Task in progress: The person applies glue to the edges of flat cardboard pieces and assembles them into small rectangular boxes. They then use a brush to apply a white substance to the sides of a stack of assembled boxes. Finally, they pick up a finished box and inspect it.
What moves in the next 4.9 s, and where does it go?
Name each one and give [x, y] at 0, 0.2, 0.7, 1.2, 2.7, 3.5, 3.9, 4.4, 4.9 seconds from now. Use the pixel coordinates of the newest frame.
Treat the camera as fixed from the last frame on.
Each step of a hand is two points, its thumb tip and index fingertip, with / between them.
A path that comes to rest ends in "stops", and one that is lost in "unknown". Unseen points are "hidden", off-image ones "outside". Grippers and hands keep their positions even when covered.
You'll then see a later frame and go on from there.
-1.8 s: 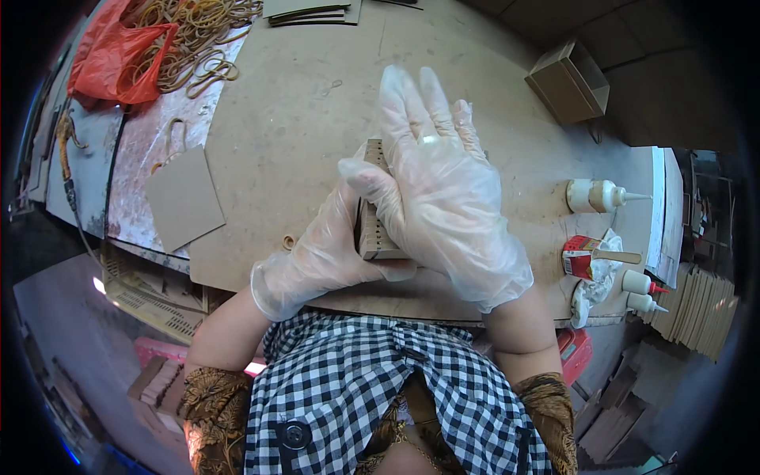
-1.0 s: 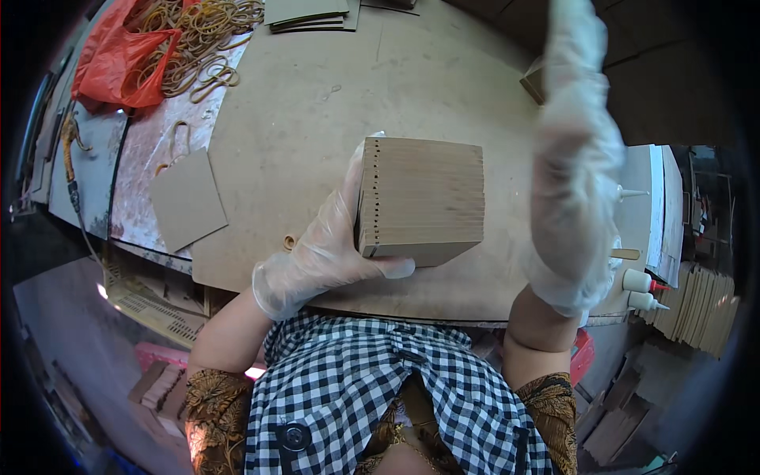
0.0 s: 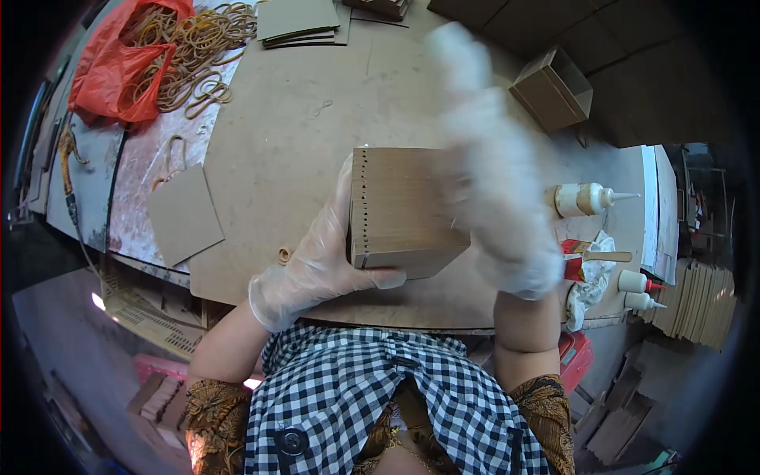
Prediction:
stack of folded cardboard pieces: [410, 210] [410, 211] [404, 215] [430, 200] [422, 214] [439, 194] stops
left hand: [397, 281]/[364, 166] [402, 282]/[363, 160] [406, 283]/[357, 180] [417, 265]/[390, 157] [404, 260]/[409, 168] [405, 257]/[405, 153] [407, 261]/[401, 159] stops
right hand: [428, 141]/[437, 92] [580, 110]/[568, 58] [419, 288]/[443, 170] [433, 266]/[467, 177] [392, 152]/[451, 77] [521, 86]/[545, 43] [408, 89]/[462, 22] [433, 56]/outside [444, 37]/outside

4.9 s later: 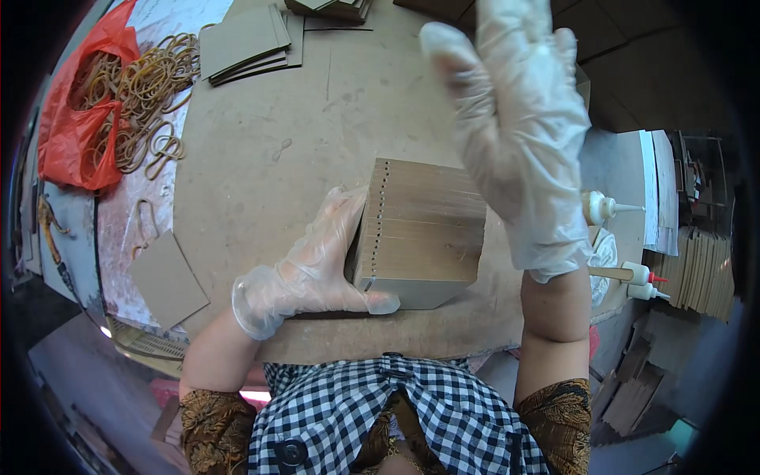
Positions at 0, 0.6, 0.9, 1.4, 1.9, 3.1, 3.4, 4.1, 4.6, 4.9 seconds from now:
stack of folded cardboard pieces: [419, 234] [422, 233] [410, 248] [408, 256] [419, 236] [415, 237] [405, 235] [406, 242] stops
left hand: [390, 312]/[379, 193] [389, 309]/[386, 189] [392, 310]/[390, 216] [390, 308]/[385, 196] [391, 310]/[385, 192] [385, 309]/[379, 193] [380, 306]/[364, 194] [382, 314]/[370, 194] stops
right hand: [407, 64]/outside [474, 90]/[490, 23] [349, 202]/[392, 90] [324, 168]/[349, 76] [390, 124]/[420, 60] [589, 260]/[583, 218] [543, 316]/[545, 308] [424, 301]/[467, 164] [450, 280]/[498, 142] [535, 266]/[533, 168]

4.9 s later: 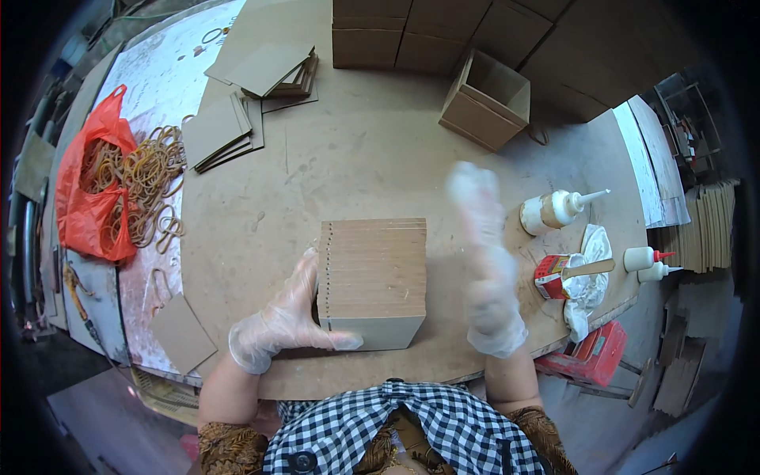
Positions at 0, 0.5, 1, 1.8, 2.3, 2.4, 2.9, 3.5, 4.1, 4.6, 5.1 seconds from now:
red carton of white glue: [555, 277] [555, 277] [557, 260] [454, 216] [439, 210] stops
wooden-handled glue brush: [585, 270] [585, 270] [583, 252] [461, 210] [476, 195] [474, 196] [467, 206] [471, 196] [509, 199] [528, 206] [591, 192]
right hand: [464, 284]/[461, 191] [533, 306]/[576, 294] [539, 268]/[579, 248] [430, 245]/[466, 199] [459, 203]/[467, 197] [468, 196]/[466, 192] [470, 209]/[462, 196] [473, 198]/[472, 192] [539, 192]/[535, 182] [575, 193]/[577, 186] [641, 203]/[642, 186]

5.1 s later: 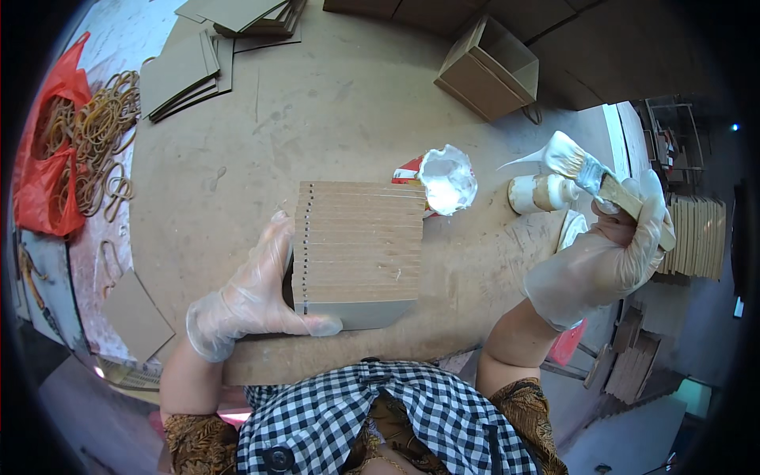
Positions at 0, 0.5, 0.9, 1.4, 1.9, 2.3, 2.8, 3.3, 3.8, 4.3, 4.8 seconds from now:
wooden-handled glue brush: [608, 188] [568, 192] [615, 191] [683, 236] [528, 247] [433, 257] [499, 271] [396, 224] [474, 210] [483, 194] [353, 173]
left hand: [331, 333]/[309, 218] [332, 335]/[312, 219] [333, 333]/[312, 216] [335, 331]/[311, 215] [333, 332]/[310, 219] [334, 329]/[313, 219] [337, 330]/[314, 214] [336, 330]/[319, 213] stops
right hand: [652, 211]/[653, 194] [616, 206]/[614, 186] [664, 226]/[663, 188] [715, 329]/[728, 274] [598, 248]/[594, 230] [449, 236]/[462, 220] [520, 255]/[526, 242] [387, 186]/[390, 166] [477, 180]/[482, 165] [500, 166]/[494, 150] [333, 146]/[333, 120]

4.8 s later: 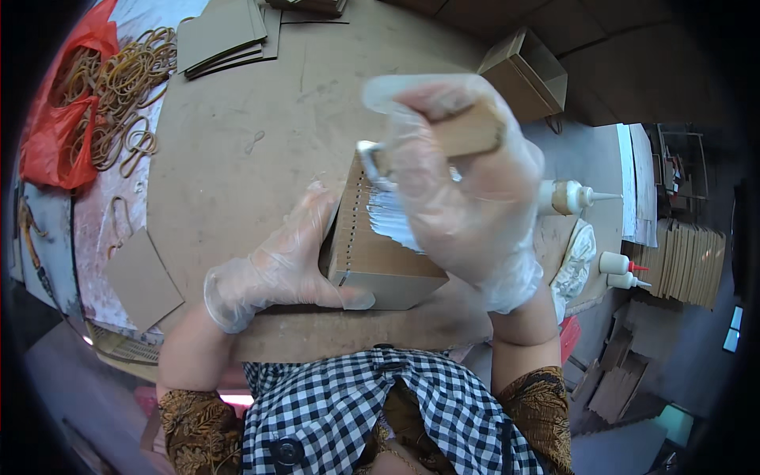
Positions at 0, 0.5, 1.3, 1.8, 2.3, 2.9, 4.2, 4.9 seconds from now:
wooden-handled glue brush: [427, 142] [536, 188] [553, 198] [515, 188] [490, 145] [459, 138] [496, 192] [448, 169]
right hand: [414, 114]/[414, 92] [564, 167]/[560, 156] [562, 196]/[569, 197] [500, 194]/[517, 196] [505, 154]/[504, 147] [480, 140]/[479, 131] [493, 197]/[504, 187] [433, 158]/[436, 160]

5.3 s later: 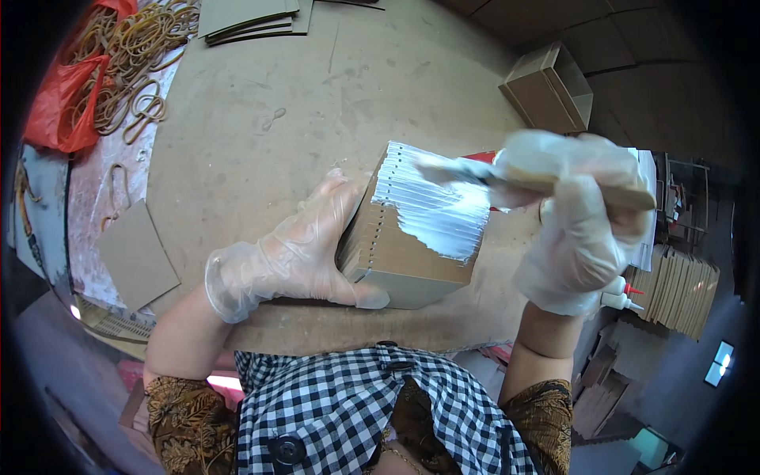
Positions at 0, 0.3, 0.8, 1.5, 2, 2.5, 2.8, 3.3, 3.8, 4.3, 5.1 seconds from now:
wooden-handled glue brush: [532, 182] [500, 188] [545, 227] [552, 258] [538, 269] [506, 289] [562, 300] [528, 302] [445, 290] [505, 284] [532, 286]
left hand: [376, 301]/[382, 188] [376, 300]/[386, 182] [377, 301]/[382, 180] [377, 304]/[382, 177] [377, 303]/[376, 176] [379, 303]/[378, 178] [377, 301]/[377, 173] [376, 303]/[379, 173] stops
right hand: [557, 179]/[555, 180] [488, 184]/[494, 174] [557, 226]/[558, 224] [566, 252]/[565, 252] [544, 264]/[549, 266] [515, 298]/[528, 285] [572, 298]/[571, 295] [531, 309]/[541, 304] [440, 286]/[447, 274] [481, 287]/[496, 273] [551, 282]/[555, 280]

